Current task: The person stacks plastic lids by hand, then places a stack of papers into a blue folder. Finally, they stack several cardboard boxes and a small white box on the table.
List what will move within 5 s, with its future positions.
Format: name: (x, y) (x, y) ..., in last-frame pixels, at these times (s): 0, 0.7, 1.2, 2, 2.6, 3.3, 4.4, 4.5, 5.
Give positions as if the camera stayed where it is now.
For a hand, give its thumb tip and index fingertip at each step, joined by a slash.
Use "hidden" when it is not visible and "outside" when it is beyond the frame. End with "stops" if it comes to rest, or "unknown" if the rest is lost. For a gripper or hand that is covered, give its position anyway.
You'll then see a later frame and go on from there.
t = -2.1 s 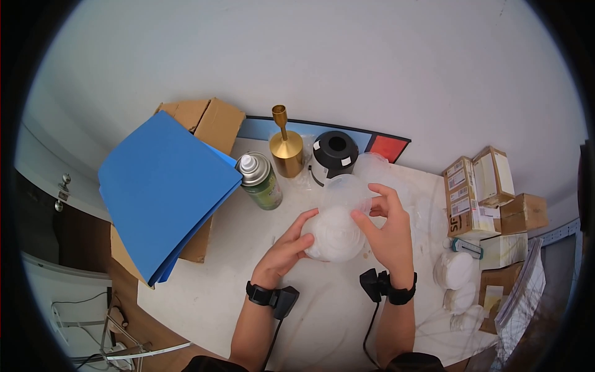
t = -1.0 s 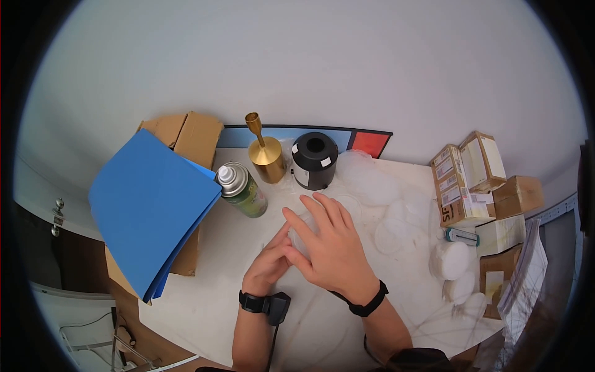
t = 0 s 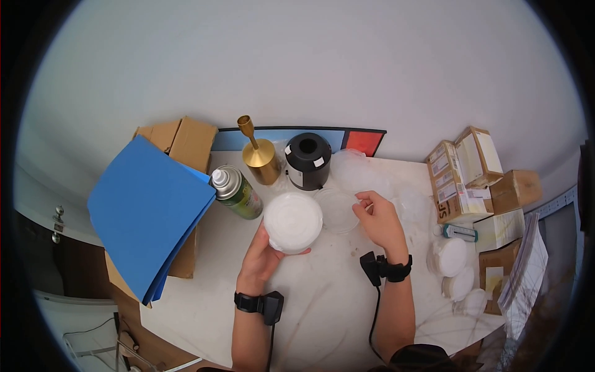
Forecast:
stack of translucent plastic lids: (293, 222) (309, 237) (314, 246) (308, 244) (300, 237) (312, 233) (303, 228) stops
translucent plastic lid: (337, 211) (329, 220) (317, 243) (307, 240) hidden hidden hidden hidden hidden
translucent plastic lid: hidden hidden hidden hidden (399, 217) (399, 217) (305, 222) (301, 223) (299, 229)
left hand: (262, 226)/(283, 206) (285, 234)/(299, 215) (292, 244)/(305, 217) (292, 241)/(305, 217) (295, 235)/(299, 216) (278, 231)/(302, 216) (280, 233)/(290, 204) (279, 233)/(289, 204) (283, 236)/(293, 205)
right hand: (355, 210)/(357, 201) (348, 224)/(346, 212) (331, 223)/(321, 213) (316, 221)/(309, 213) (286, 244)/(289, 214) (397, 235)/(407, 217) (301, 254)/(301, 244) (300, 255)/(300, 245) (302, 242)/(309, 212)

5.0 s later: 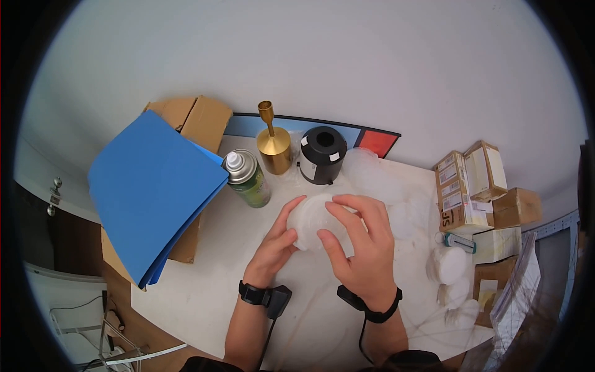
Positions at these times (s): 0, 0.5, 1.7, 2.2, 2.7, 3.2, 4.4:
stack of translucent plastic lids: (314, 224) (316, 229) (321, 225) (322, 231) (327, 238) (326, 241) (314, 224)
translucent plastic lid: hidden hidden (389, 215) (333, 232) (336, 237) (330, 239) hidden
left hand: (296, 227)/(304, 197) (293, 236)/(307, 207) (291, 227)/(308, 206) (296, 234)/(311, 204) (300, 239)/(316, 207) (302, 240)/(318, 212) (283, 223)/(308, 206)
right hand: (317, 235)/(328, 205) (327, 236)/(342, 184) (417, 205)/(423, 188) (353, 223)/(358, 213) (353, 225)/(354, 214) (340, 224)/(342, 211) (394, 210)/(406, 193)

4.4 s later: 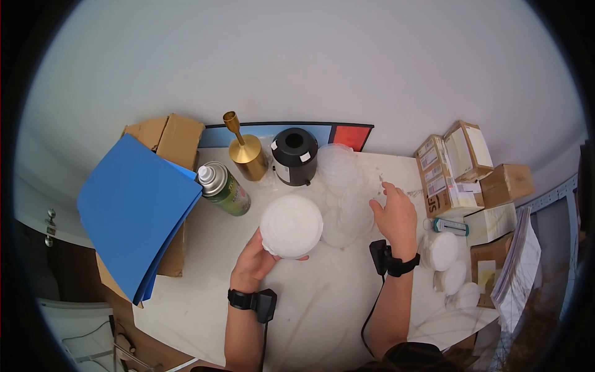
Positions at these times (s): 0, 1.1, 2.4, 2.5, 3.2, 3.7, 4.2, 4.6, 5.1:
translucent plastic lid: (356, 212) (349, 198) (292, 221) hidden hidden hidden hidden hidden hidden
translucent plastic lid: hidden hidden hidden hidden (354, 215) (351, 210) (349, 186) (295, 224) (291, 224)
left hand: (259, 229)/(285, 209) (269, 229)/(290, 209) (268, 229)/(286, 206) (272, 230)/(287, 207) (257, 228)/(284, 208) (261, 230)/(284, 208) stops
right hand: (374, 203)/(385, 184) (378, 210)/(377, 196) (299, 235)/(304, 208) (282, 243)/(283, 200) (369, 211)/(371, 189) (364, 215)/(365, 203) (372, 201)/(376, 189) (326, 235)/(325, 228) (311, 237)/(310, 227)

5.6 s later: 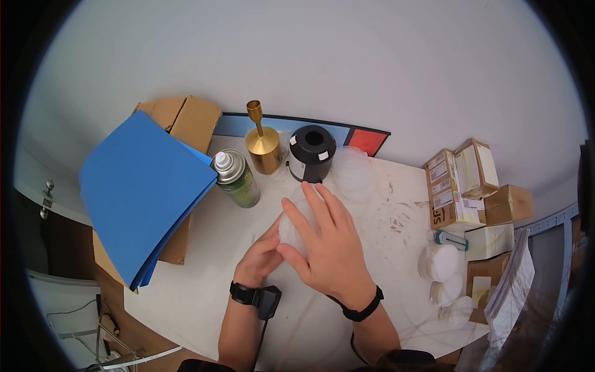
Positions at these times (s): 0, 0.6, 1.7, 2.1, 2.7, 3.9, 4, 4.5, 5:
stack of translucent plastic lids: (294, 230) (294, 218) (302, 219) (301, 217) (301, 212) (314, 245) (314, 245) (311, 246) (296, 227)
translucent plastic lid: (353, 179) (351, 172) (351, 207) (350, 207) (344, 213) (317, 242) (315, 243) (309, 242) hidden
left hand: (281, 232)/(295, 206) (263, 219)/(288, 201) (271, 223)/(291, 201) (270, 219)/(289, 201) (271, 216)/(289, 200) (290, 237)/(310, 211) (291, 237)/(309, 212) (288, 232)/(309, 214) (285, 228)/(293, 211)
right hand: (283, 246)/(288, 201) (355, 184)/(358, 165) (362, 197)/(366, 197) (363, 193)/(368, 190) (361, 211)/(368, 210) (309, 222)/(319, 206) (307, 224)/(316, 206) (300, 227)/(306, 212) (278, 238)/(279, 206)

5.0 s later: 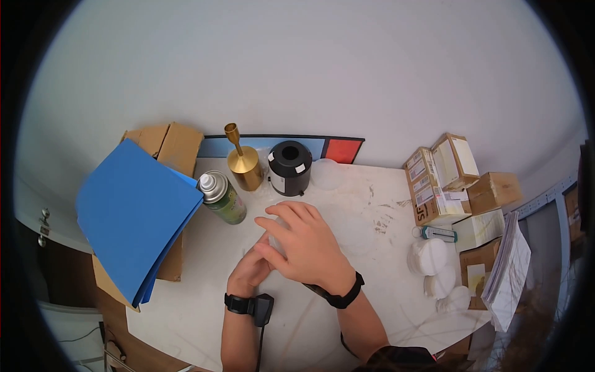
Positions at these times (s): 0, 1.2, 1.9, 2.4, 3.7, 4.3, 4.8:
stack of translucent plastic lids: (280, 237) (278, 225) (279, 231) (280, 230) (291, 233) (294, 231) (289, 233)
translucent plastic lid: hidden (333, 204) (272, 224) (275, 223) hidden hidden hidden
translucent plastic lid: hidden hidden hidden hidden (339, 229) (307, 204) (283, 227)
left hand: (271, 239)/(278, 223) (249, 229)/(271, 213) (249, 229)/(272, 214) (251, 229)/(273, 214) (261, 236)/(282, 217) (262, 235)/(283, 216) (256, 229)/(281, 218)
right hand: (262, 248)/(261, 219) (348, 203)/(349, 189) (286, 260)/(283, 251) (282, 257)/(283, 243) (352, 219)/(352, 202) (336, 225)/(333, 216) (322, 241)/(323, 238)

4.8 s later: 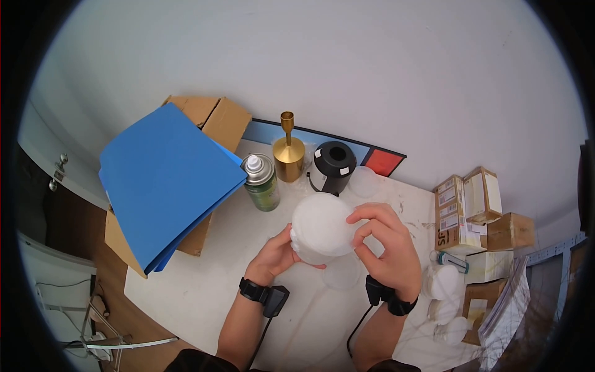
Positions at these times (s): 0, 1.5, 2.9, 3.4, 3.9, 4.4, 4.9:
stack of translucent plastic lids: (321, 231) (330, 237) (321, 237) (329, 233) (334, 236) (333, 248) (332, 248)
translucent plastic lid: (324, 223) (334, 231) hidden hidden hidden hidden hidden
translucent plastic lid: hidden hidden (405, 238) (385, 240) (394, 228) (342, 245) (339, 243)
left hand: (291, 221)/(316, 215) (303, 229)/(322, 218) (304, 230)/(316, 216) (303, 229)/(318, 214) (309, 232)/(323, 217) (318, 241)/(330, 226) (316, 238)/(330, 226)
right hand: (358, 244)/(362, 242) (362, 212)/(364, 213) (325, 245)/(340, 193) (403, 241)/(406, 236) (416, 213)/(413, 216) (361, 222)/(361, 218) (355, 218)/(356, 213)

